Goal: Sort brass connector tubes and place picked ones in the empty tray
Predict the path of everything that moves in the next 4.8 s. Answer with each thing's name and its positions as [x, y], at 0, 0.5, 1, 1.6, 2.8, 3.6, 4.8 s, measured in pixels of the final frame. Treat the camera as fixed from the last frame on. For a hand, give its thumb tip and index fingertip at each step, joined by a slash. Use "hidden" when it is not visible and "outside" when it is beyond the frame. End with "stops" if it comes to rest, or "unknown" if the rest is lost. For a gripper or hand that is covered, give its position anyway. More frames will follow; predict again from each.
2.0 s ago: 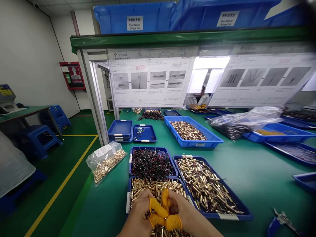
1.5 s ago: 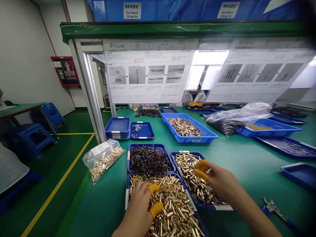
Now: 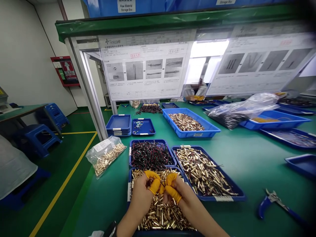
red and black wire lead: [162, 184] [163, 182] [163, 183] [164, 184] [165, 190] [166, 197] hidden
brass connector tube: hidden hidden [158, 182] [159, 183] [158, 189] [156, 198] hidden
left hand: [159, 180]/[159, 181] [156, 181]/[159, 178] [160, 179]/[162, 181] [158, 182]/[163, 179] [162, 189]/[164, 192] [168, 196]/[167, 199] [150, 190]/[148, 192]
right hand: [170, 191]/[166, 190] [166, 185]/[168, 190] [169, 187]/[168, 195] [167, 188]/[171, 197] [163, 189]/[166, 190] [160, 197]/[161, 191] [137, 147]/[140, 146]

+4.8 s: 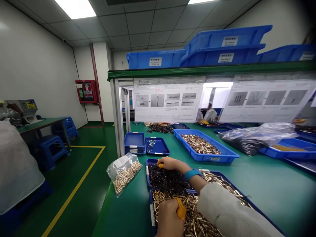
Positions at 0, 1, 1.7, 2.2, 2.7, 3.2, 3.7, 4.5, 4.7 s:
red and black wire lead: hidden [193, 200] [192, 212] [194, 212] [194, 212] [194, 215] [190, 208] [191, 211] [191, 211]
brass connector tube: hidden hidden hidden hidden hidden hidden [183, 205] [187, 211] [186, 212]
left hand: [176, 215]/[175, 216] [185, 211]/[182, 214] [189, 213]/[192, 214] [190, 214]/[193, 216] [185, 213]/[185, 212] [181, 223]/[188, 228] [177, 212]/[186, 206] [178, 215]/[186, 213] [178, 215]/[186, 213]
right hand: [156, 166]/[158, 166] [194, 203]/[190, 194] [197, 220]/[194, 218] [195, 221]/[196, 222] [194, 217]/[196, 212] [205, 230]/[194, 215] [195, 217]/[195, 218] [199, 215]/[198, 223] [199, 215]/[199, 224]

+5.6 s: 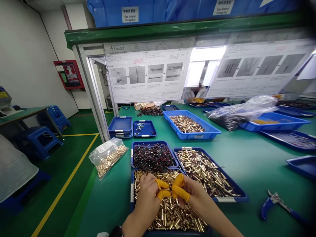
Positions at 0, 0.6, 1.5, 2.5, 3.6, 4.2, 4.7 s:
red and black wire lead: [171, 189] [177, 180] hidden hidden hidden hidden hidden
brass connector tube: [166, 189] [174, 180] hidden hidden hidden hidden hidden
left hand: [161, 187]/[164, 191] [171, 201]/[172, 191] [158, 184]/[165, 180] [162, 183]/[162, 185] [162, 183]/[164, 180] [163, 190]/[168, 190] [164, 188]/[166, 188]
right hand: [168, 188]/[174, 193] [175, 180]/[181, 179] [168, 156]/[164, 159] [170, 189]/[169, 191] [172, 189]/[175, 197] [174, 190]/[174, 190] [173, 185]/[167, 185]

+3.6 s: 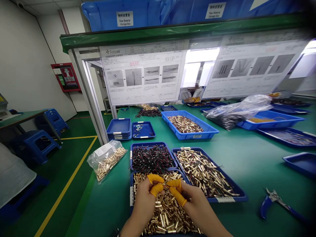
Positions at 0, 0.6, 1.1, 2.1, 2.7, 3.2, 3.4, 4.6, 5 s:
red and black wire lead: hidden hidden hidden hidden [155, 147] [161, 159] [163, 183] [165, 190] [165, 189]
left hand: [161, 186]/[163, 182] [163, 192]/[168, 192] [163, 190]/[166, 190] [160, 200]/[166, 201] [162, 192]/[167, 190] [158, 182]/[164, 180] [161, 183]/[164, 181] [161, 189]/[164, 188] [161, 186]/[160, 186]
right hand: [171, 191]/[174, 199] [174, 192]/[173, 192] [172, 187]/[166, 187] [173, 151]/[173, 151] [154, 147]/[156, 146] [161, 161]/[160, 162] [169, 189]/[166, 188] [170, 195]/[166, 195] [167, 190]/[169, 190]

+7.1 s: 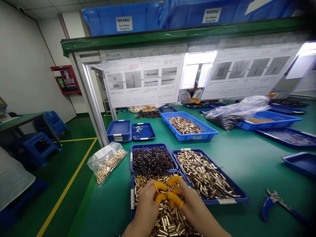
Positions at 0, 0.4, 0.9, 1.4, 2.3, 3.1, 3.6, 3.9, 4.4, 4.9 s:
red and black wire lead: [168, 190] [170, 191] [171, 197] [202, 172] hidden hidden hidden hidden hidden hidden
brass connector tube: [164, 191] [165, 193] [165, 198] [193, 170] hidden hidden hidden hidden hidden hidden
red and black wire lead: hidden hidden hidden hidden [170, 171] [167, 192] [165, 191] [163, 190] [166, 187] [166, 189]
left hand: [160, 194]/[168, 194] [162, 194]/[167, 196] [161, 196]/[164, 202] [170, 204]/[168, 192] [159, 204]/[167, 202] [167, 190]/[165, 191] [165, 187]/[162, 187] [162, 186]/[160, 186] [157, 184]/[163, 184] [165, 188]/[161, 187]
right hand: [173, 195]/[170, 193] [171, 193]/[173, 195] [164, 197]/[172, 198] [186, 172]/[190, 170] [166, 174]/[169, 173] [171, 199]/[169, 201] [168, 193]/[168, 201] [169, 197]/[166, 196] [171, 193]/[175, 200] [171, 193]/[168, 194]

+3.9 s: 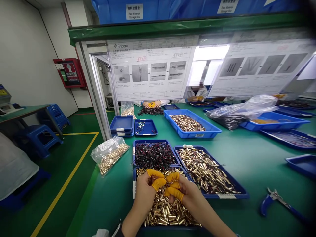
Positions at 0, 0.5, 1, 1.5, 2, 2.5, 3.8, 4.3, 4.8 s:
red and black wire lead: [165, 182] [169, 180] [168, 182] [169, 182] [169, 183] [169, 183] [173, 183] [174, 192] [186, 175]
brass connector tube: hidden hidden hidden [164, 182] [164, 183] [164, 182] [168, 184] [169, 192] [178, 175]
left hand: [165, 178]/[162, 178] [159, 177]/[165, 177] [167, 181]/[164, 179] [168, 180]/[168, 182] [167, 181]/[168, 181] [164, 182]/[168, 182] [158, 188]/[167, 195] [161, 189]/[167, 198] [164, 192]/[170, 188]
right hand: [171, 189]/[168, 188] [173, 185]/[177, 192] [173, 185]/[170, 186] [173, 185]/[171, 190] [172, 185]/[172, 191] [172, 186]/[174, 195] [181, 188]/[178, 191] [168, 192]/[176, 195] [183, 176]/[185, 180]

